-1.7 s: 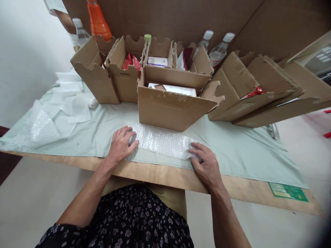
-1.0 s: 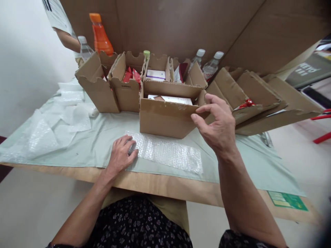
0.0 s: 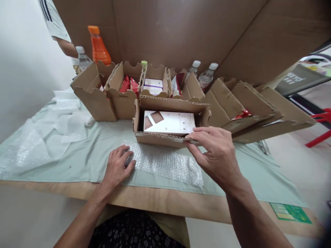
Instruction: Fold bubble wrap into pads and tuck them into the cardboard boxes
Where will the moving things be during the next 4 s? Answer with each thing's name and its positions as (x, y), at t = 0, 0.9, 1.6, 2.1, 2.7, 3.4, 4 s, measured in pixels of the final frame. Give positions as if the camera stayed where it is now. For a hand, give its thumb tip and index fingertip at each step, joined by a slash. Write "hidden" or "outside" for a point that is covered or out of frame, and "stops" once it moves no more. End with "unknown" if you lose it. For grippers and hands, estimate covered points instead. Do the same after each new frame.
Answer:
long bubble wrap strip: (163, 163) (163, 163) (162, 163) (159, 169) (156, 201) (153, 227) (153, 185)
left hand: (132, 159)/(133, 154) (132, 159)/(133, 154) (131, 159)/(132, 154) (146, 179)/(149, 172) (143, 195)/(154, 191) (144, 217)/(155, 215) (143, 204)/(150, 202)
right hand: (188, 140)/(187, 142) (194, 125)/(195, 118) (200, 179)/(196, 174) (194, 175)/(194, 174) (182, 247)/(177, 214) outside (163, 202)/(166, 172)

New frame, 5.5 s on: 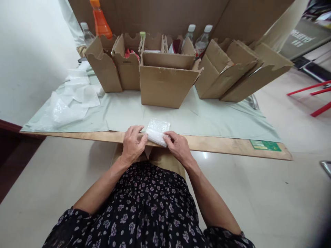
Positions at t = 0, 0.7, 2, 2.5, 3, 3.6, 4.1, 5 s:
long bubble wrap strip: (157, 132) (155, 145) (200, 121) (247, 33) (216, 43) (185, 74) (187, 72) (187, 62)
cardboard box with white carton: (167, 81) (167, 81) (167, 81) (167, 81) (167, 81) (167, 81) (167, 81) (159, 68)
left hand: (145, 135)/(145, 130) (156, 147)/(155, 142) (164, 88)/(168, 71) (182, 72)/(193, 78) (179, 73)/(187, 80) (175, 73)/(181, 80) (158, 44)/(163, 40) (144, 89)/(135, 77)
right hand: (164, 136)/(161, 135) (160, 150)/(160, 153) (203, 122)/(203, 122) (250, 36)/(263, 30) (216, 42)/(223, 31) (188, 74)/(191, 76) (207, 64)/(207, 72) (187, 74)/(189, 62)

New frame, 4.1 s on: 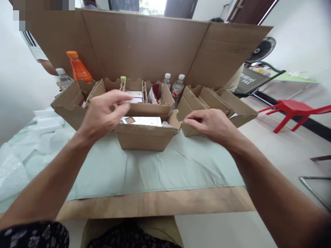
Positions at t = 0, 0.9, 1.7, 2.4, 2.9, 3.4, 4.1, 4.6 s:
long bubble wrap strip: (166, 125) (164, 114) (187, 116) (185, 111) (184, 105) (179, 96) (179, 96) hidden
cardboard box with white carton: (146, 130) (135, 124) (178, 136) (187, 134) (190, 128) (187, 116) (183, 109) (183, 109)
cardboard box with dark red and white pouch: (158, 94) (158, 94) (158, 94) (158, 94) (158, 94) (158, 94) (158, 94) (154, 107)
left hand: (130, 107)/(136, 103) (118, 149)/(107, 133) (178, 189)/(175, 161) (188, 189)/(188, 163) (194, 178)/(192, 153) (189, 153)/(188, 135) (140, 161)/(143, 154) (135, 158)/(139, 153)
right hand: (184, 121)/(185, 126) (164, 136)/(166, 119) (197, 125)/(193, 117) (199, 129)/(189, 123) (207, 128)/(192, 129) (209, 130)/(197, 132) (188, 131)/(184, 133) (162, 109)/(159, 108)

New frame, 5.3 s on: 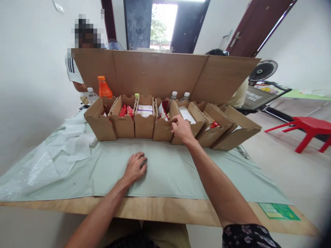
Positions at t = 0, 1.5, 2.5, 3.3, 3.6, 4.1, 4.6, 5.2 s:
cardboard box with dark red and white pouch: (164, 120) (185, 158) (172, 156) (170, 153) (171, 152) (174, 155) (175, 154) (172, 144)
left hand: (143, 164)/(147, 160) (149, 157)/(146, 143) (140, 164)/(140, 158) (140, 163)/(141, 159) (140, 163)/(141, 159) (140, 164)/(141, 159) (140, 164)/(141, 160) (144, 165)/(143, 157)
right hand: (173, 124)/(170, 119) (198, 189)/(198, 182) (205, 161)/(203, 157) (187, 147)/(182, 146) (184, 150)/(180, 154) unknown

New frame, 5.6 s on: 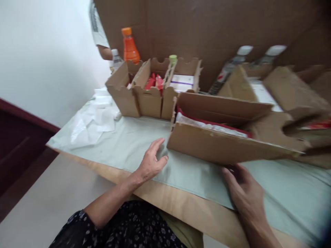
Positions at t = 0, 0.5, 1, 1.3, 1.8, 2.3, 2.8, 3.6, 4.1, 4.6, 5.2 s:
wide bubble wrap sheet: (105, 120) (105, 120) (103, 120) (99, 127) (166, 182) (170, 178) (166, 174) (173, 189) (177, 185) (176, 180) (172, 173)
left hand: (165, 156)/(166, 140) (105, 127)/(101, 119) (104, 123)/(105, 119) (102, 123)/(105, 119) (157, 173)/(163, 173) (149, 158)/(152, 144) (152, 184)/(155, 174) (153, 180)/(156, 176) (149, 158)/(151, 156) (159, 169)/(166, 159) (157, 182)/(159, 168)
right hand: (222, 167)/(225, 162) (213, 182)/(213, 166) (214, 182)/(214, 172) (213, 182)/(214, 175) (158, 190)/(174, 158) (213, 187)/(215, 179) (188, 193)/(186, 194) (194, 207)/(200, 213) (223, 177)/(226, 177) (193, 179)/(190, 167) (179, 180)/(182, 165)

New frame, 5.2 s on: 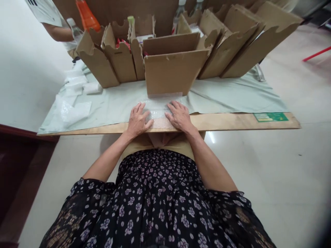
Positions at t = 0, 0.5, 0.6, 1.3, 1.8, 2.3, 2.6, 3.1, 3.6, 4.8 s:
wide bubble wrap sheet: (160, 112) (159, 111) (160, 111) (159, 112) (161, 115) (162, 119) (163, 117) (162, 122) (165, 118) (164, 125)
left hand: (152, 120)/(150, 112) (151, 120)/(148, 110) (150, 119)/(147, 110) (148, 119)/(146, 113) (149, 121)/(149, 120) (153, 120)/(158, 117) (153, 124)/(153, 115) (152, 142)/(150, 123) (140, 126)/(141, 128) (150, 105)/(153, 105)
right hand: (165, 113)/(166, 105) (166, 113)/(166, 105) (166, 112)/(166, 105) (167, 112)/(167, 105) (171, 114)/(170, 116) (167, 116)/(163, 114) (173, 121)/(175, 113) (178, 136)/(177, 123) (188, 123)/(184, 126) unknown

